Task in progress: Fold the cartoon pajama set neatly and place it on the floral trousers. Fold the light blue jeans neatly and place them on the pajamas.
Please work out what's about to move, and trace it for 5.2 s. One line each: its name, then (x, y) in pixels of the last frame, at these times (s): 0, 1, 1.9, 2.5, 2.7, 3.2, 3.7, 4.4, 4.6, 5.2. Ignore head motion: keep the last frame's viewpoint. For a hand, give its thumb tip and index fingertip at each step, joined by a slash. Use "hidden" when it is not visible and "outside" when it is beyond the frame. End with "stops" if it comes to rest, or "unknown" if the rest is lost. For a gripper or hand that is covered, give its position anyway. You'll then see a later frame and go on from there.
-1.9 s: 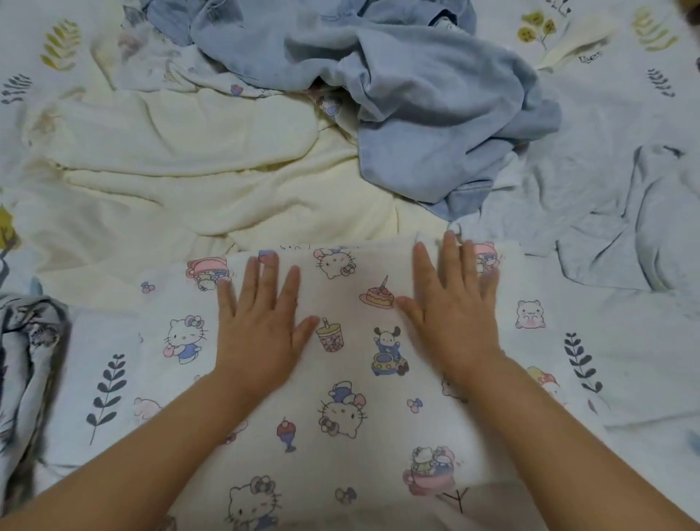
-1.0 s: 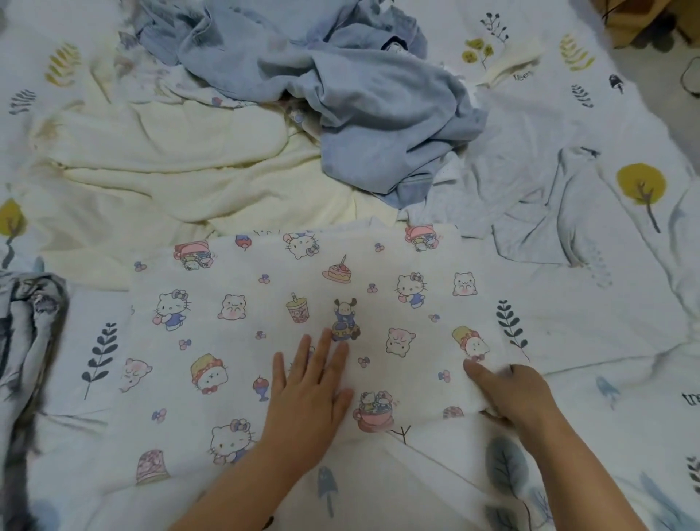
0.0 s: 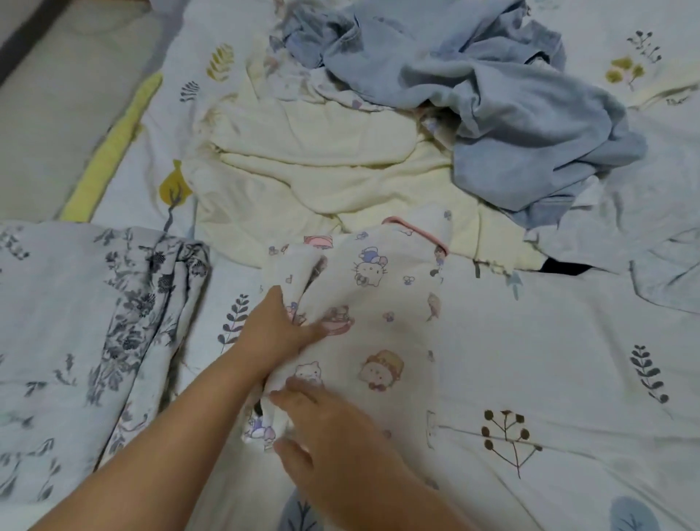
white cartoon-print pajama top: (361, 339) (343, 346) (347, 350) (305, 361) (227, 373) (50, 341) (95, 354) (86, 361) (107, 254) (107, 254)
left hand: (335, 325)/(309, 302) (320, 329)/(300, 292) (311, 359)/(289, 296) (184, 437)/(126, 309) (32, 440)/outside outside outside outside outside (111, 218)/(147, 222)
right hand: (274, 424)/(263, 374) (334, 373)/(370, 321) (379, 366)/(401, 324) (348, 416)/(379, 327) (200, 423)/(235, 324) outside outside/(78, 310) outside/(45, 322) outside/(15, 320) (269, 287)/(279, 264)

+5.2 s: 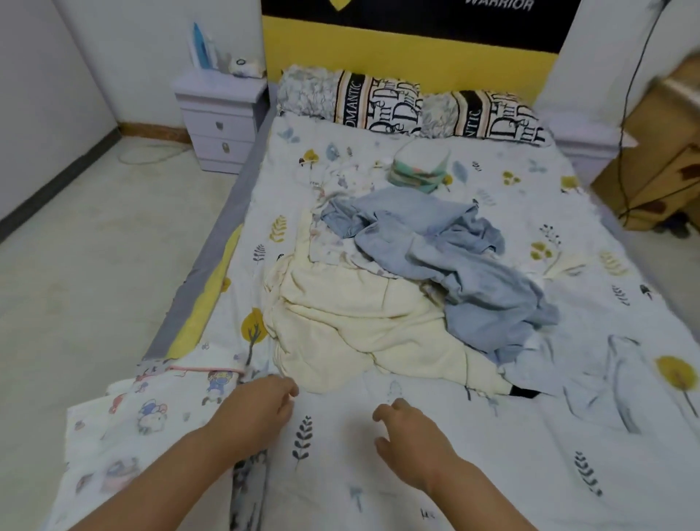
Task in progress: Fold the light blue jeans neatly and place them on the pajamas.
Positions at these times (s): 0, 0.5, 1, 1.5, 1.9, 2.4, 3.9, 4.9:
light blue jeans: (448, 257) (448, 257) (448, 257) (460, 240) (523, 257) (535, 262) (692, 222) (659, 311)
left hand: (292, 388)/(300, 386) (407, 340)/(408, 337) (409, 305)/(411, 295) (401, 300)/(378, 259) (429, 241)/(437, 250) (556, 146)/(571, 154) (665, 292)/(517, 186) (506, 104)/(498, 113)
right hand: (376, 428)/(372, 410) (497, 352)/(483, 336) (431, 280)/(445, 242) (500, 260)/(492, 262) (625, 230)/(615, 226) (535, 204)/(591, 99) outside outside

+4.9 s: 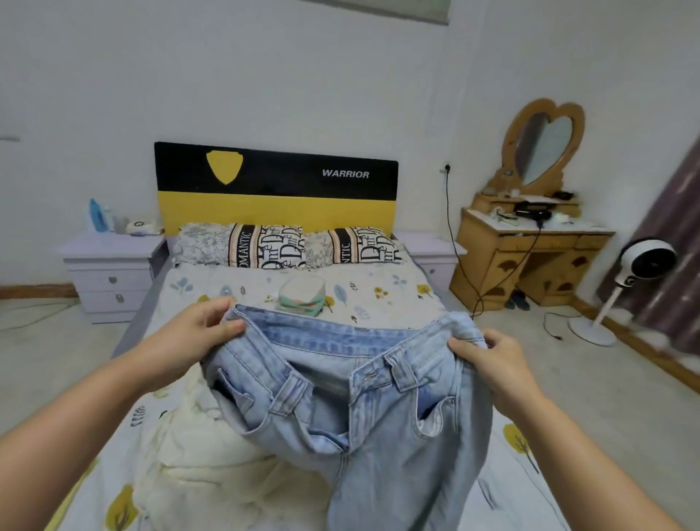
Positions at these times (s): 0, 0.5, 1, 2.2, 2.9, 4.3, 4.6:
light blue jeans: (372, 422) (404, 347) (419, 318) (495, 475) (478, 516) (468, 520) (475, 503)
left hand: (246, 322)/(248, 323) (238, 87)/(247, 109) outside (461, 372)/(460, 376) (493, 458)/(488, 448) (446, 417)/(439, 414) (466, 400)/(457, 385)
right hand: (445, 341)/(457, 348) (566, 211)/(553, 225) outside (579, 457)/(584, 469) (515, 475)/(518, 454) (489, 460)/(501, 456) (509, 434)/(520, 428)

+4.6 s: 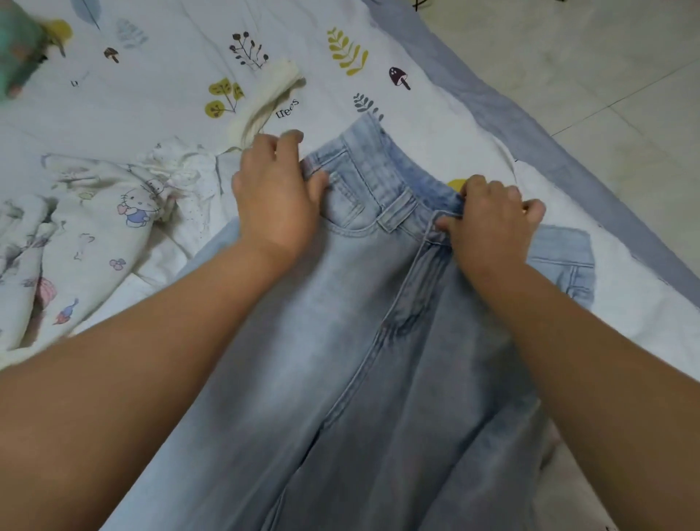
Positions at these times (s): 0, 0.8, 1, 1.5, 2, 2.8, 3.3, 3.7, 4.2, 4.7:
light blue jeans: (355, 383) (265, 471) (265, 471) outside outside outside outside outside outside outside
left hand: (320, 168)/(297, 136) (195, 429)/(205, 382) (50, 529)/(63, 470) outside outside outside outside outside unknown
right hand: (442, 212)/(468, 191) (326, 373)/(326, 329) (247, 501)/(231, 449) outside outside outside outside outside outside outside

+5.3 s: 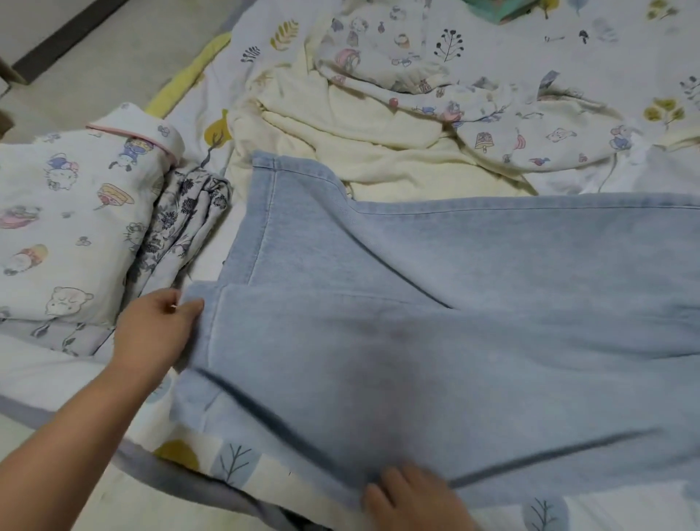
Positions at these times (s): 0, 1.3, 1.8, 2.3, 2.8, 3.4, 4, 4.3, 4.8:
light blue jeans: (470, 334) (479, 318) (548, 333) (588, 295) (565, 275) (542, 274) (657, 274) (628, 306) (639, 299)
left hand: (197, 302)/(193, 321) (537, 450)/(543, 414) outside/(674, 405) (674, 343)/(692, 349) (581, 209)/(586, 217) (528, 205)/(512, 196) (617, 194)/(615, 204) (614, 248)/(595, 230) (617, 240)/(623, 223)
right hand: (377, 499)/(388, 518) (685, 441)/(663, 407) outside outside outside outside outside outside outside

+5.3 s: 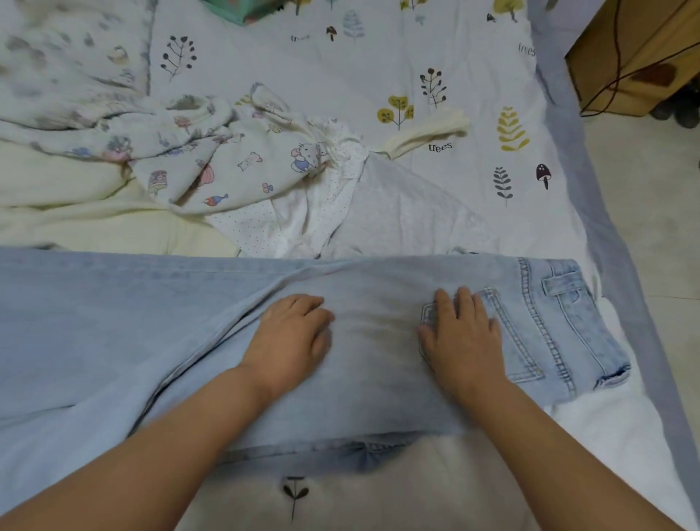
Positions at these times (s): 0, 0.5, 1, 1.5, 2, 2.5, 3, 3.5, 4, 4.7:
light blue jeans: (317, 356) (215, 368) (129, 392) (103, 376) (148, 368) (125, 371) (142, 360) (155, 366) (199, 374) (142, 421)
left hand: (328, 325)/(333, 307) (135, 390)/(121, 387) (46, 400)/(33, 389) outside outside outside outside outside outside outside
right hand: (422, 319)/(440, 284) (262, 381)/(267, 333) (119, 338)/(110, 333) (139, 281)/(137, 290) (146, 273)/(162, 279) (148, 266)/(163, 275) (25, 396)/(20, 376) (109, 474)/(83, 441) (130, 422)/(146, 400) (188, 328)/(197, 304)

